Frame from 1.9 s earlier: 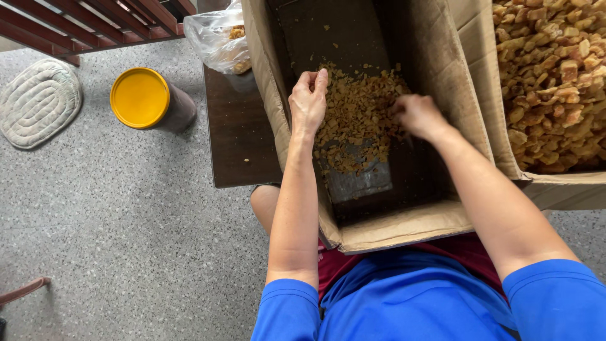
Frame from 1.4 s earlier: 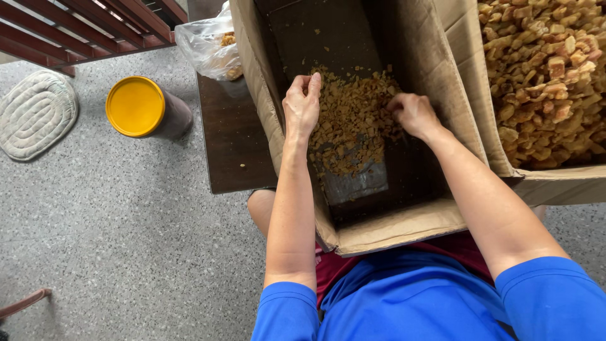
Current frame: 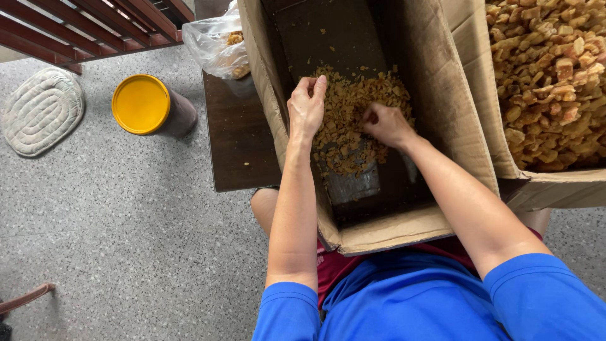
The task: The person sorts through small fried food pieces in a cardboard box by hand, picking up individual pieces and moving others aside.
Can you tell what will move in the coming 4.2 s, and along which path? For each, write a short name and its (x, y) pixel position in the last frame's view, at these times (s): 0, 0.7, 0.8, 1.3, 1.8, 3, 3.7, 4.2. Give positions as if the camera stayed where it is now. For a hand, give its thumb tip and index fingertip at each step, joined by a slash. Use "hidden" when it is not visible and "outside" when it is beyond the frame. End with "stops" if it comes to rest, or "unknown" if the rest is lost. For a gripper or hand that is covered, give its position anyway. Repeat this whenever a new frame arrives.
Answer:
handful of golden fried pieces: hidden hidden hidden (331, 104) (328, 105) (323, 104) (304, 95) (306, 93)
left hand: (324, 76)/(320, 83) (325, 73)/(330, 88) (327, 73)/(330, 88) (325, 81)/(338, 90) (332, 77)/(338, 89) (327, 81)/(331, 87) (294, 73)/(301, 73) (298, 72)/(305, 73)
right hand: (368, 126)/(366, 120) (358, 122)/(355, 117) (345, 130)/(345, 128) (356, 98)/(351, 102) (377, 92)/(373, 94) (395, 86)/(375, 94) (372, 116)/(369, 111) (368, 141)/(351, 148)

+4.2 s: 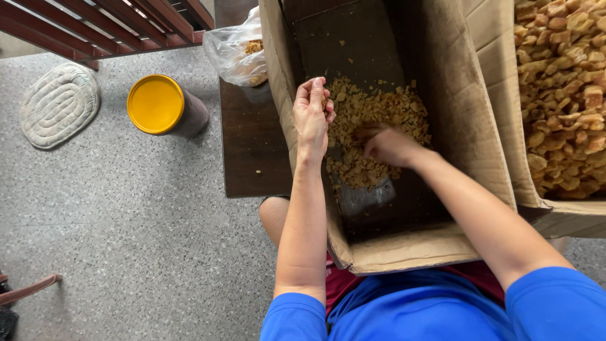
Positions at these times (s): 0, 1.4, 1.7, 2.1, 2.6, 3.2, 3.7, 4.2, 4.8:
pile of small fried food crumbs: (374, 123) (370, 139) (372, 138) (366, 134) (375, 135) (375, 135) (370, 125) (368, 144) (365, 132)
handful of golden fried pieces: (324, 102) (327, 100) (325, 102) (329, 106) (419, 103) hidden hidden hidden hidden
left hand: (317, 81)/(324, 81) (320, 83)/(327, 84) (318, 83)/(325, 83) (329, 85)/(335, 86) (343, 86)/(350, 84) (314, 67)/(317, 63) (323, 73)/(325, 71) (377, 111)/(380, 104) (332, 87)/(330, 77)
right hand: (382, 151)/(365, 158) (362, 110)/(358, 101) (353, 107)/(344, 103) (387, 101)/(380, 91) (433, 74)/(422, 93) (518, 57)/(509, 51) (378, 139)/(369, 128) (391, 121)/(389, 97) (380, 129)/(377, 125)

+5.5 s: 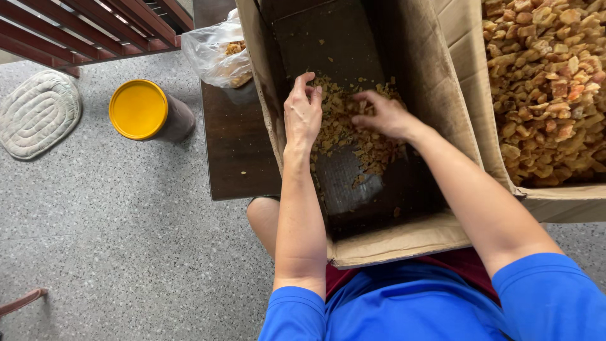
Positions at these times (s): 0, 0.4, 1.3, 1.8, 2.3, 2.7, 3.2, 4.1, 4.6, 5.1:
pile of small fried food crumbs: (352, 125) (364, 124) (366, 121) (364, 121) (360, 116) (360, 116) (358, 110) (357, 116) (362, 112) (352, 116)
left hand: (317, 87)/(311, 74) (319, 88)/(313, 76) (321, 89)/(315, 78) (325, 93)/(319, 82) (325, 91)/(320, 81) (301, 81)/(295, 69) (300, 86)/(293, 74) (307, 88)/(299, 76) stops
right hand: (358, 121)/(356, 102) (396, 215)/(401, 211) (366, 179)/(360, 176) (379, 176)/(387, 167) (343, 200)/(348, 205) (342, 223)/(347, 225) (321, 150)/(316, 151) (331, 196)/(328, 195) (325, 146)/(321, 141) (363, 150)/(364, 115)

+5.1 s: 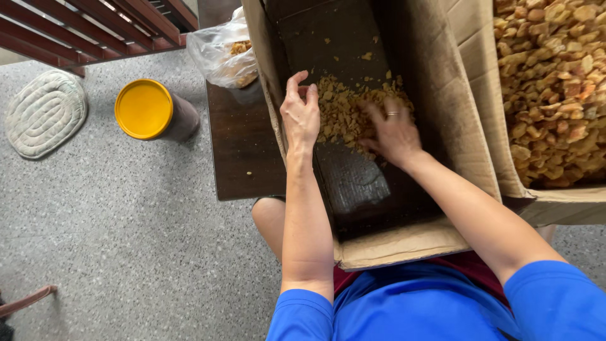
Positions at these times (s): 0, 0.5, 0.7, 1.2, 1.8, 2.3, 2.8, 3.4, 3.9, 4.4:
left hand: (311, 85)/(304, 73) (309, 86)/(302, 74) (313, 92)/(311, 81) (329, 123)/(334, 105) (325, 105)/(328, 85) (344, 104)/(342, 89) (334, 87)/(332, 84) (324, 92)/(328, 79) (309, 90)/(311, 72) (312, 88)/(315, 71)
right hand: (369, 148)/(370, 112) (354, 128)/(348, 101) (380, 106)/(372, 86) (376, 127)/(364, 105) (393, 118)/(373, 111) (369, 112)/(370, 108) (353, 143)/(344, 133) (359, 149)/(350, 141) (336, 140)/(327, 130) (359, 111)/(358, 104)

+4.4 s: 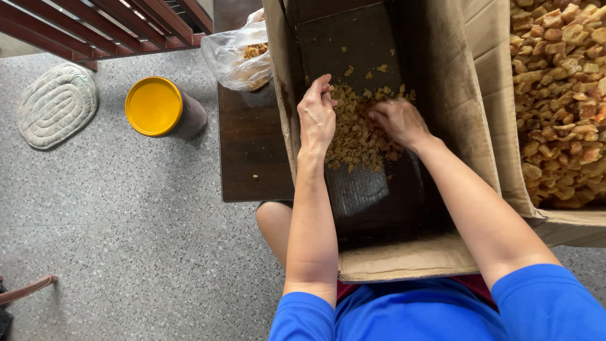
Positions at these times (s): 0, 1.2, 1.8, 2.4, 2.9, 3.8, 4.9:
pile of small fried food crumbs: (364, 128) (371, 123) (355, 127) (351, 132) (366, 129) (368, 121) (372, 133)
few golden fried pieces: hidden hidden hidden (307, 87) (313, 87) (320, 90) hidden
left hand: (325, 93)/(329, 76) (334, 98)/(337, 85) (307, 91)/(306, 77) (305, 90)/(303, 77) (309, 90)/(308, 78) (317, 93)/(319, 81) (349, 117)/(360, 102)
right hand: (369, 118)/(368, 111) (370, 122)/(363, 114) (346, 59)/(354, 38) (306, 54)/(307, 42) (351, 104)/(346, 98) (359, 159)/(360, 121) (391, 128)/(388, 126)

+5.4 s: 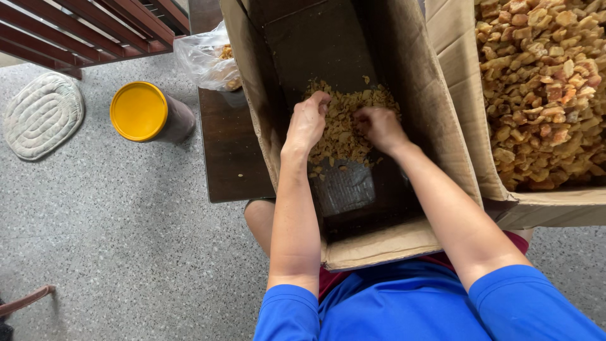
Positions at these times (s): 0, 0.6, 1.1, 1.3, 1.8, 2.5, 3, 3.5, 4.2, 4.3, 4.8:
pile of small fried food crumbs: (347, 127) (348, 139) (348, 126) (347, 126) (350, 119) (342, 128) (354, 117) (342, 129) (357, 141) stops
few golden fried pieces: hidden (340, 105) hidden hidden hidden hidden hidden hidden (348, 107) (350, 107) (594, 44)
left hand: (321, 106)/(327, 97) (351, 103)/(348, 96) (328, 98)/(327, 89) (327, 97)/(328, 87) (311, 91)/(312, 78) (311, 90)/(312, 77) (314, 91)/(314, 77) (316, 91)/(318, 79) (349, 110)/(352, 98) (351, 107)/(358, 92) (303, 70)/(299, 57)
right hand: (362, 124)/(355, 117) (363, 95)/(353, 98) (368, 133)/(361, 127) (379, 119)/(365, 115) (348, 141)/(339, 127) (361, 114)/(362, 103) (326, 151)/(317, 144) (358, 123)/(357, 119) (360, 99)/(355, 102) (364, 90)/(354, 99) (565, 20)/(551, 18)

